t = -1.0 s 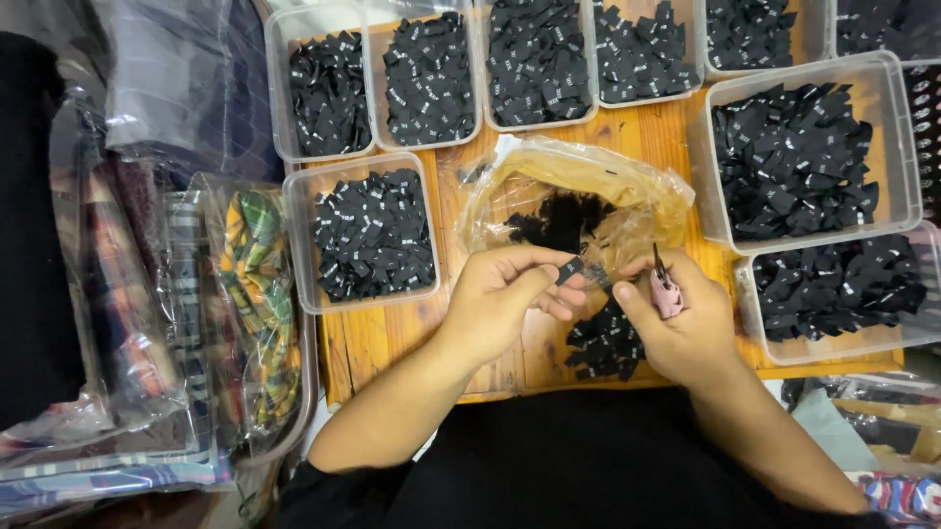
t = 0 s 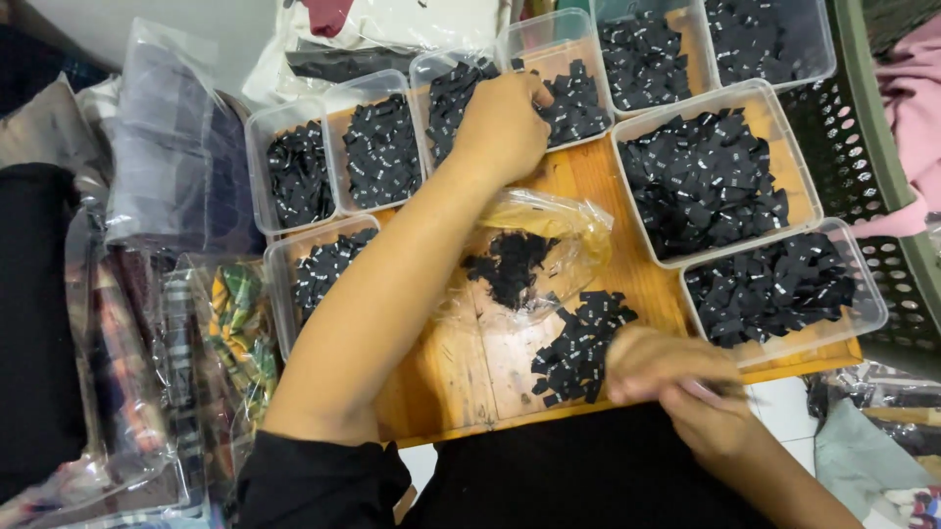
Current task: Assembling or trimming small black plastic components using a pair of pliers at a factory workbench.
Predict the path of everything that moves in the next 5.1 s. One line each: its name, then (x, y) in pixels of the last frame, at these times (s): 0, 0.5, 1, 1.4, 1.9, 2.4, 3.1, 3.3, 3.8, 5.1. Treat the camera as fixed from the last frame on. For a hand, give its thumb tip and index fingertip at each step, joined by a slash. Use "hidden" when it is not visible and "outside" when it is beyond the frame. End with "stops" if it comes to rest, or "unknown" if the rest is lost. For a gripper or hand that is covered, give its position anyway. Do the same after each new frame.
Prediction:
pink-handled thread snips: (709, 392) (656, 321) (618, 271) (595, 240) (561, 229) (568, 226) (568, 225) (569, 223) (584, 244) (604, 329)
clear plastic bag with yellow tape and black scraps: (529, 257) (533, 257) (530, 256) (515, 248) (493, 255) (494, 253) (491, 254) (488, 254) (484, 255) (473, 266)
left hand: (533, 123)/(549, 107) (523, 229)/(529, 192) (502, 226)/(509, 226) (505, 234)/(502, 242) (511, 255)/(507, 248) (509, 259)/(511, 248) (509, 269)/(503, 266) (504, 277)/(499, 280) (484, 280)/(484, 282) (511, 325)/(531, 314)

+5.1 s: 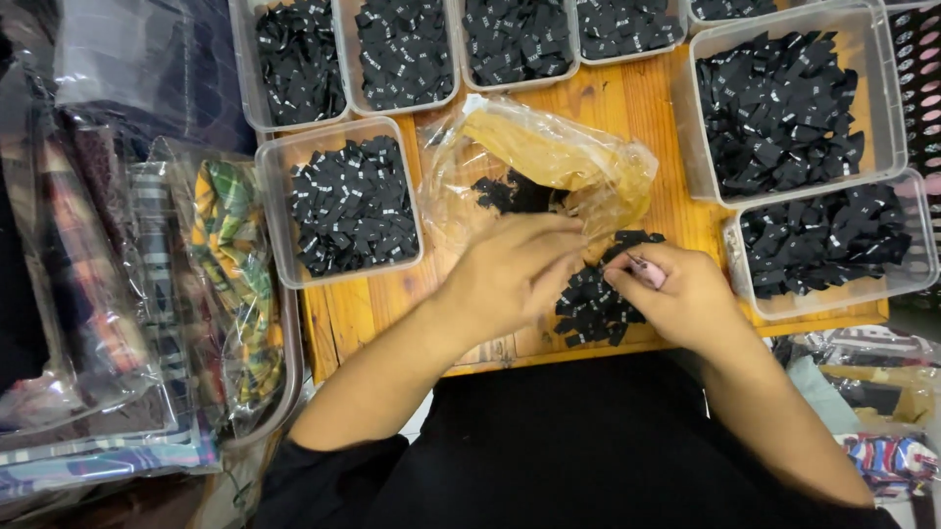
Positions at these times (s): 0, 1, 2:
pink-handled thread snips: (645, 270) (652, 253) (593, 259)
left hand: (569, 255)/(590, 244) (578, 274)/(586, 251) (574, 247)/(579, 242)
right hand: (609, 274)/(609, 266) (601, 272)/(599, 257) (604, 263)/(584, 273)

